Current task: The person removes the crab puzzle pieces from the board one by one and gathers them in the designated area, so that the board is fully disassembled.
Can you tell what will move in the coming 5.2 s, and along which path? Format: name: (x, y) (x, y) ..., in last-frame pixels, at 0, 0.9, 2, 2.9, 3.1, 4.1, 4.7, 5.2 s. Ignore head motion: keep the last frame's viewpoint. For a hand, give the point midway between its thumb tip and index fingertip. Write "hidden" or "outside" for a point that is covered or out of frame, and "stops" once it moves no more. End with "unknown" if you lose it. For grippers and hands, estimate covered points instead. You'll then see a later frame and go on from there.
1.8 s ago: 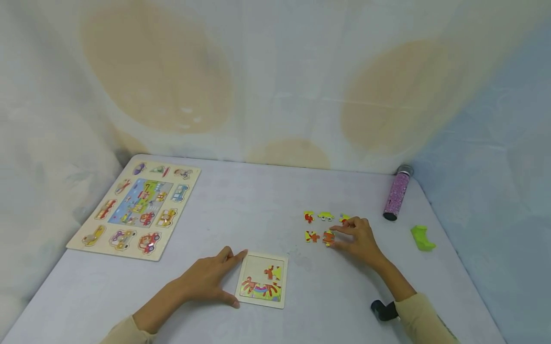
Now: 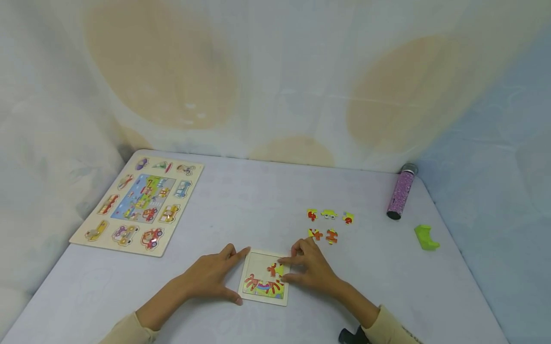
yellow and orange crab arm puzzle piece: (276, 270) (285, 266) (353, 240) stops
right hand: (280, 270) (289, 268) (359, 241) (295, 259) (273, 271) (252, 284) stops

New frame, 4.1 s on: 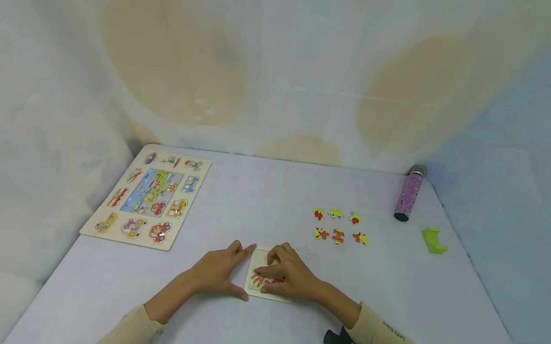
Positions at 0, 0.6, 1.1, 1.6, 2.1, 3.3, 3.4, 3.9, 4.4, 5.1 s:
red-striped crab legs puzzle piece: (257, 281) (257, 281) (257, 280) (255, 280) (254, 280) (253, 275) (253, 275) (256, 275) (256, 277) (320, 254)
right hand: (258, 281) (259, 280) (259, 277) (256, 279) (254, 278) (267, 281) (267, 277) (259, 277) (256, 277) (319, 255)

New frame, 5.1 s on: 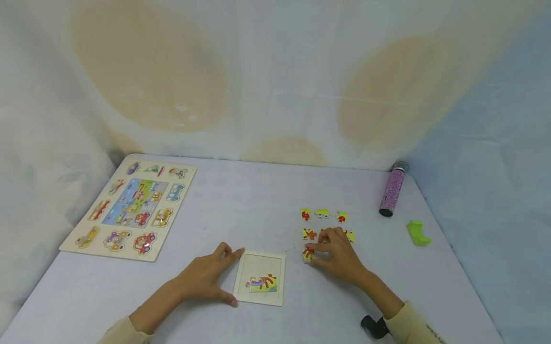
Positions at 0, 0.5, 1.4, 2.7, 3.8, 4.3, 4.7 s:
rainbow-striped puzzle piece: (256, 284) (256, 284) (257, 285) (255, 285) (254, 282) (315, 261) (331, 256)
left hand: (243, 276) (244, 277) (259, 284) (252, 286) (245, 276) stops
right hand: (308, 255) (283, 271) (272, 283) (270, 285) (259, 280) (316, 262) (334, 256)

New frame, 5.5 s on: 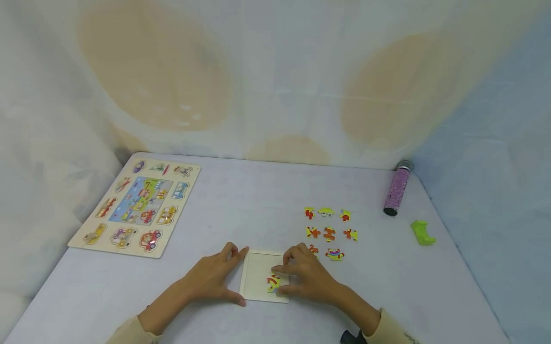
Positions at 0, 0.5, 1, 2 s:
crab legs puzzle piece with blue corner: (274, 284) (275, 285) (305, 274) (356, 259)
left hand: (249, 274) (250, 274) (249, 274) (249, 250)
right hand: (275, 281) (274, 283) (306, 272) (347, 229)

